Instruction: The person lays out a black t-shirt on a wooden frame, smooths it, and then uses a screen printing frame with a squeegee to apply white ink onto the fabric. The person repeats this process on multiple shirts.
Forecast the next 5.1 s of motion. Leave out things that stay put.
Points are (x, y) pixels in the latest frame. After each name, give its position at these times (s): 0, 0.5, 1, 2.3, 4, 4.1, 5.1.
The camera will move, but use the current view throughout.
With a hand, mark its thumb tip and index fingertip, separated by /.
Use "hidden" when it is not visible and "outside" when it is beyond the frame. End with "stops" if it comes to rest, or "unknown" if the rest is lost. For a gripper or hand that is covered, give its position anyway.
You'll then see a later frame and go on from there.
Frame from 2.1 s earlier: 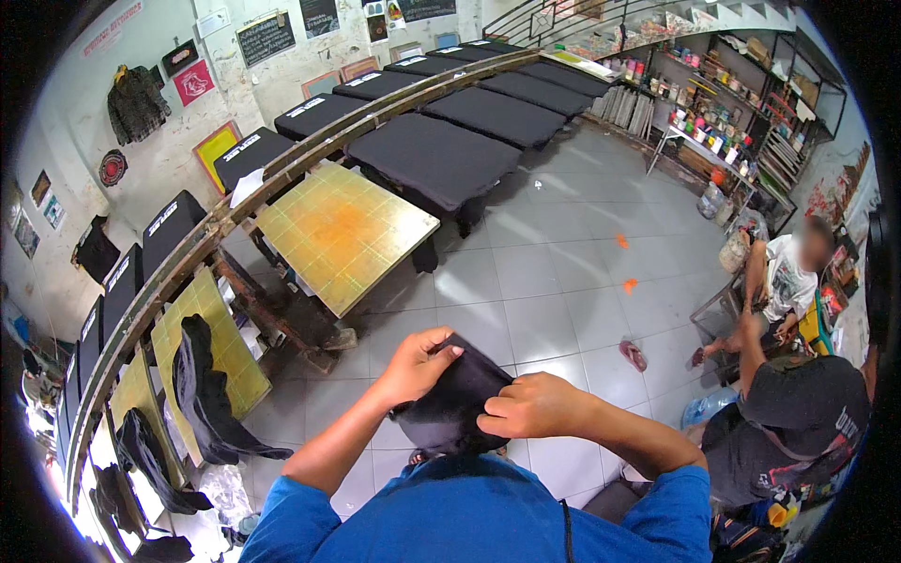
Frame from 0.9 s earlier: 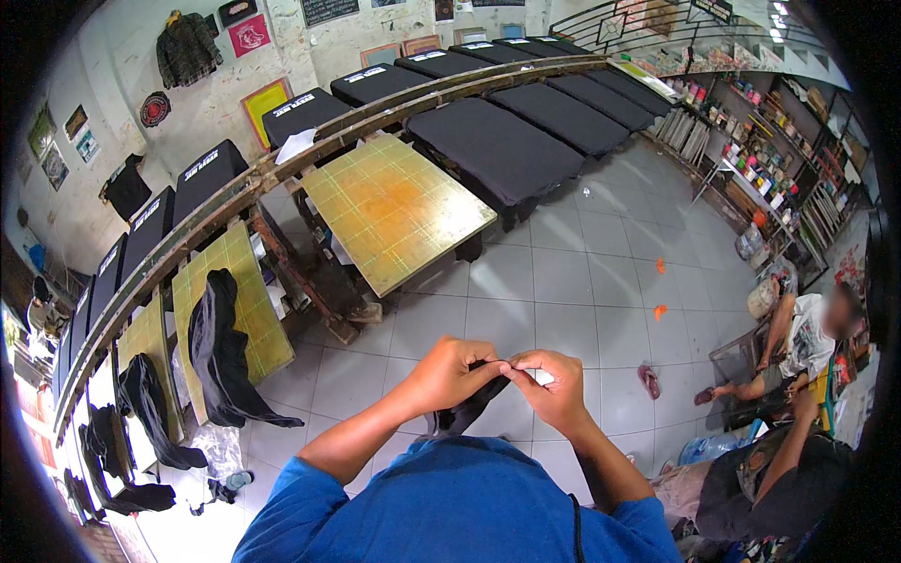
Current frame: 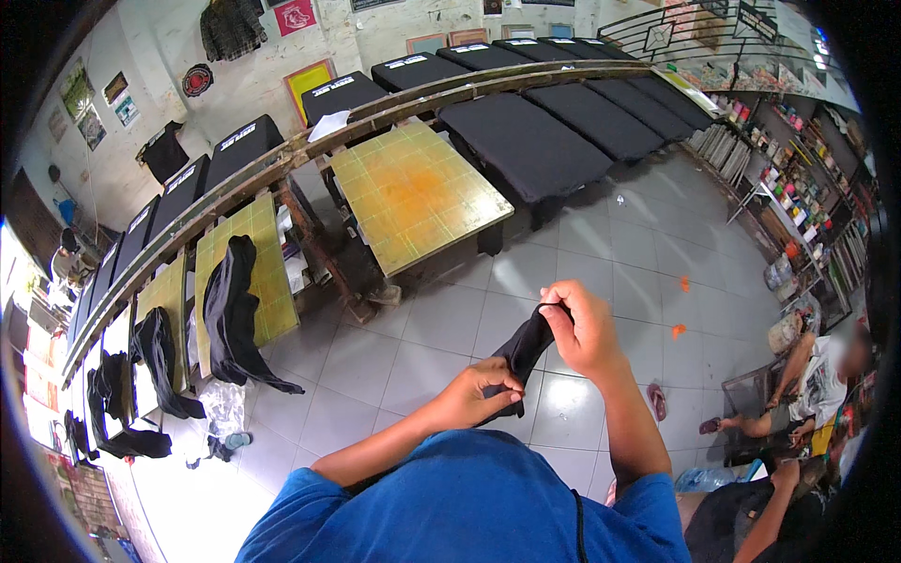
black t-shirt: (517, 360) (519, 369) (582, 256) (525, 259) (424, 222) (424, 221) (408, 201)
left hand: (520, 398)/(515, 389) (494, 338)/(491, 339) (490, 292)/(485, 287) (363, 311)/(367, 307) (324, 190)/(327, 199) (324, 185)/(326, 194) (331, 187)/(329, 197)
right hand: (540, 310)/(546, 301) (546, 352)/(551, 337) (672, 143)/(663, 128) (643, 202)/(632, 192) (461, 142)/(461, 142) (458, 138)/(459, 138) (432, 131)/(439, 134)

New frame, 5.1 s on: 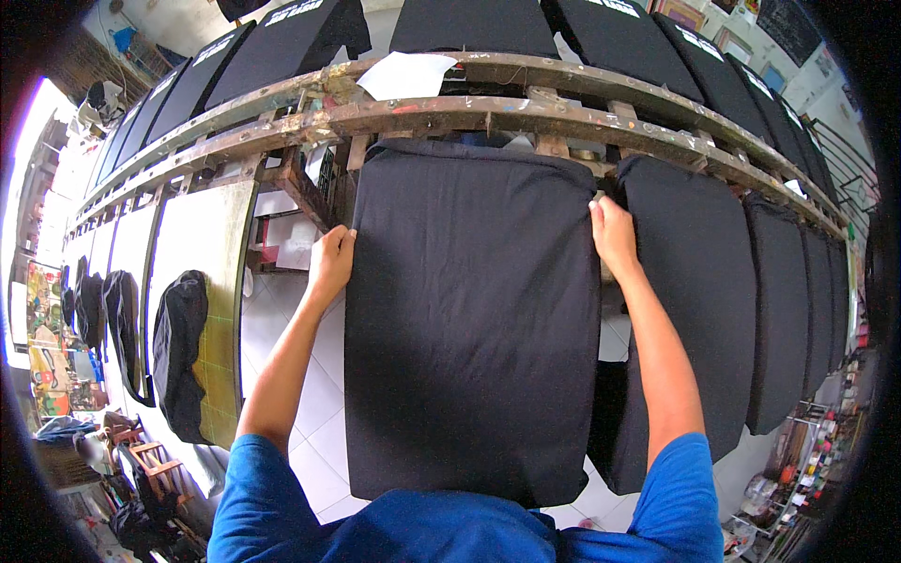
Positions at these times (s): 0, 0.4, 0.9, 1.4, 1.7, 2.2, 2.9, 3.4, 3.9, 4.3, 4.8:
black t-shirt: (472, 317) (471, 323) (470, 315) (468, 312) (476, 321) (473, 342) (480, 345) (474, 316) stops
left hand: (349, 228)/(340, 243) (357, 166)/(350, 177) (367, 153)/(363, 160) (348, 161)/(345, 174) (335, 344)/(339, 355) (347, 451)/(359, 449) (367, 473)/(365, 474) (338, 448)/(341, 453) (341, 454)/(342, 460) (306, 424)/(313, 431) (350, 205)/(354, 217)
right hand: (593, 198)/(601, 211) (594, 165)/(602, 176) (575, 150)/(582, 160) (579, 161)/(585, 159) (602, 359)/(601, 351) (593, 453)/(584, 451) (620, 454)/(629, 449) (592, 437)/(590, 433) (605, 448)/(607, 448) (603, 460)/(600, 459) (602, 196)/(597, 206)

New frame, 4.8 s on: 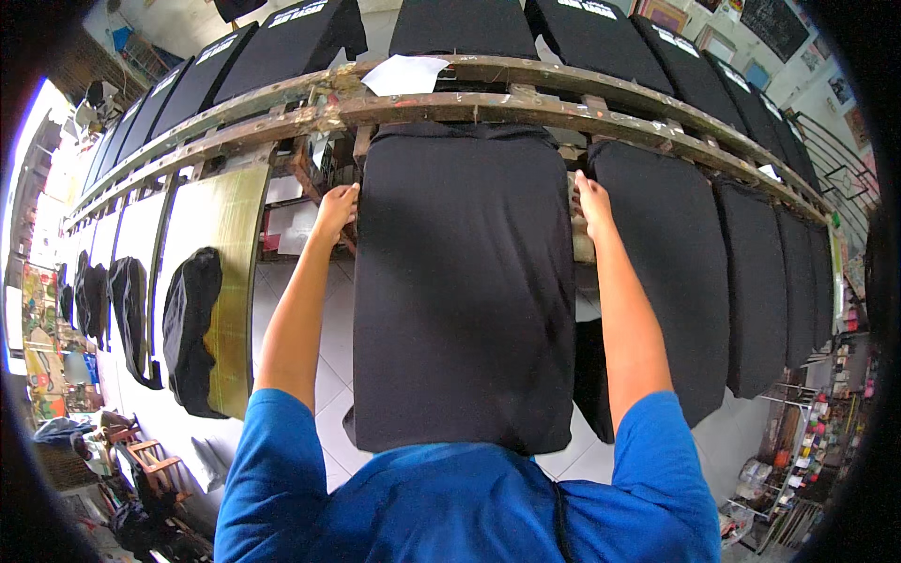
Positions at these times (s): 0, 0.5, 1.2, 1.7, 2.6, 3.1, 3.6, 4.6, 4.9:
black t-shirt: (465, 281) (461, 279) (463, 290) (473, 296) (461, 306) (465, 302) (462, 293) stops
left hand: (355, 186)/(358, 197) (370, 143)/(368, 152) (344, 343)/(365, 345) (348, 366)/(364, 371) (326, 386)/(326, 395) (344, 403)/(341, 411) (338, 390)/(342, 397) (320, 380)/(323, 377) (330, 240)/(341, 246)
right hand: (574, 175)/(571, 185) (572, 136)/(572, 144) (576, 341)/(557, 345) (580, 356)/(574, 363) (539, 438)/(540, 443) (553, 433)/(554, 439) (559, 426)/(553, 424) (582, 430)/(579, 433) (588, 251)/(583, 260)

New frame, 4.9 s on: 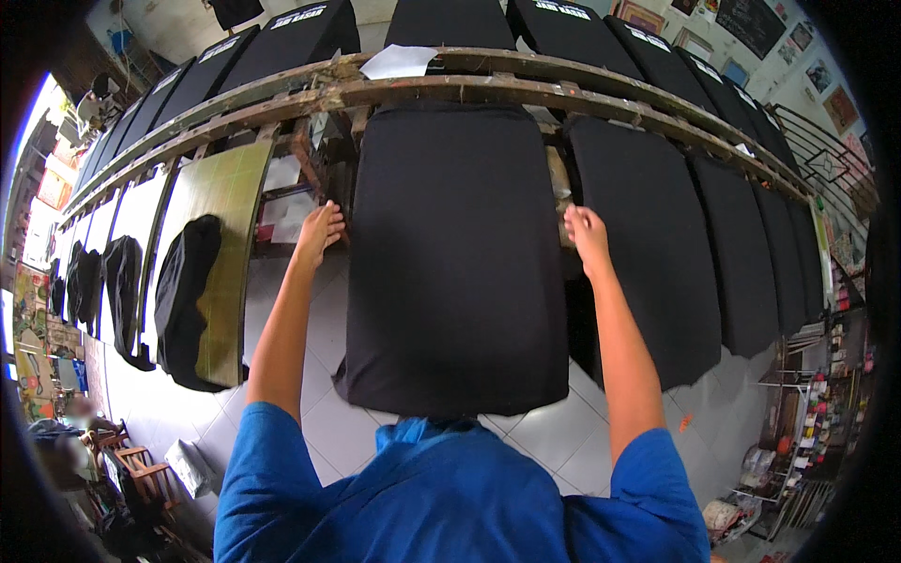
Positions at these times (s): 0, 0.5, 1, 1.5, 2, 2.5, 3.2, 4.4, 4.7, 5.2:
black t-shirt: (456, 253) (452, 250) (454, 249) (457, 275) (460, 271) (454, 270) (456, 287) (456, 284) stops
left hand: (330, 203)/(340, 211) (365, 124)/(366, 132) (344, 186)/(348, 202) (326, 371)/(346, 372) (331, 371)/(330, 371) (331, 369)/(342, 373) (344, 385)/(344, 389) (346, 376)/(346, 379) (343, 381)/(344, 385) (340, 381)/(339, 385)
right hand: (573, 208)/(568, 218) (541, 118)/(540, 125) (561, 197)/(554, 206) (572, 367)/(552, 361) (574, 377)/(576, 373) (572, 382)/(570, 378) (547, 391)/(545, 395) (543, 392)/(539, 396) (575, 374)/(560, 376) (580, 375)/(575, 376)

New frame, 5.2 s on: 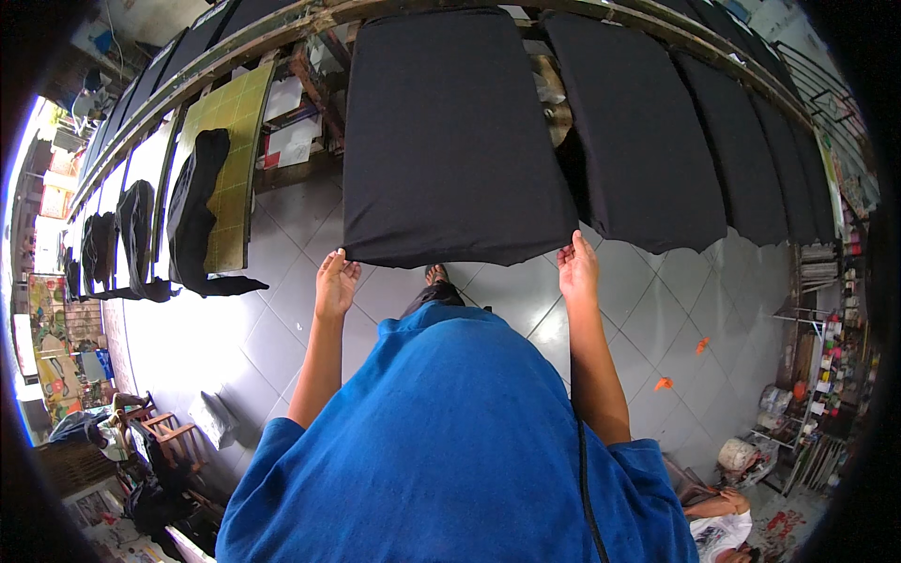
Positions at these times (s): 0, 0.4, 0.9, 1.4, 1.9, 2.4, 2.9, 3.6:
black t-shirt: (450, 141) (447, 141) (442, 136) (442, 116) (448, 122) (447, 118) (447, 127) (452, 125)
left hand: (340, 250)/(339, 254) (335, 251)/(341, 255) (343, 255)/(348, 264) (342, 63)/(345, 73) (363, 31)/(358, 38) (360, 21)/(357, 25) (358, 39)/(361, 46) (361, 34)/(364, 44)
right hand: (578, 231)/(574, 235) (573, 231)/(573, 232) (582, 227)/(584, 226) (537, 70)/(540, 71) (513, 24)/(519, 32) (521, 14)/(531, 20) (529, 29)/(533, 43) (539, 35)/(546, 50)

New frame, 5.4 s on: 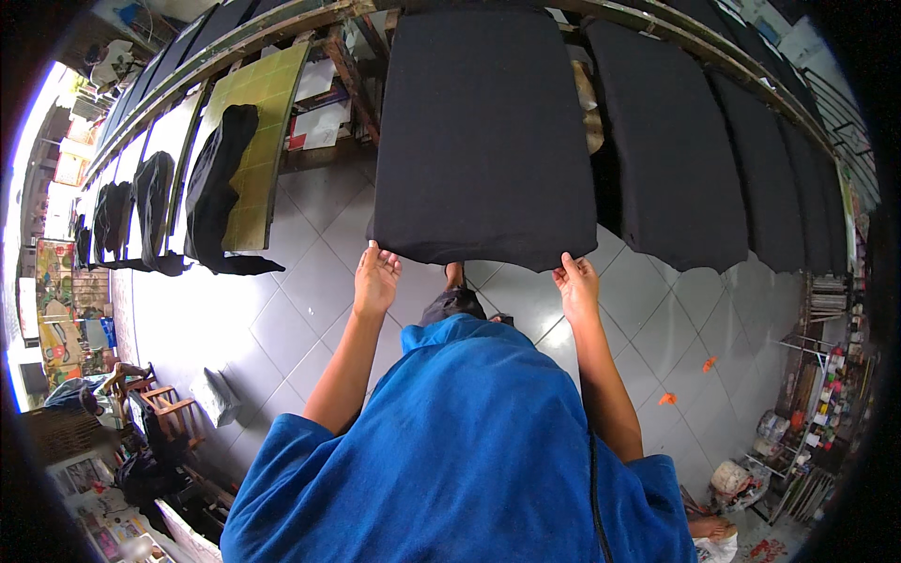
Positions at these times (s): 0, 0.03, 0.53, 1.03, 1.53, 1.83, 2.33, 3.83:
left hand: (370, 243)/(377, 250) (368, 244)/(376, 250) (429, 246)/(424, 248) (421, 253)/(420, 252) (373, 232)/(383, 239) (370, 225)/(379, 231) (417, 263)/(434, 266) (441, 252)/(436, 264)
right hand: (567, 254)/(571, 263) (567, 255)/(571, 264) (569, 244)/(563, 254) (578, 254)/(574, 265) (606, 239)/(586, 238) (596, 231)/(612, 222) (541, 276)/(548, 277) (516, 264)/(513, 269)

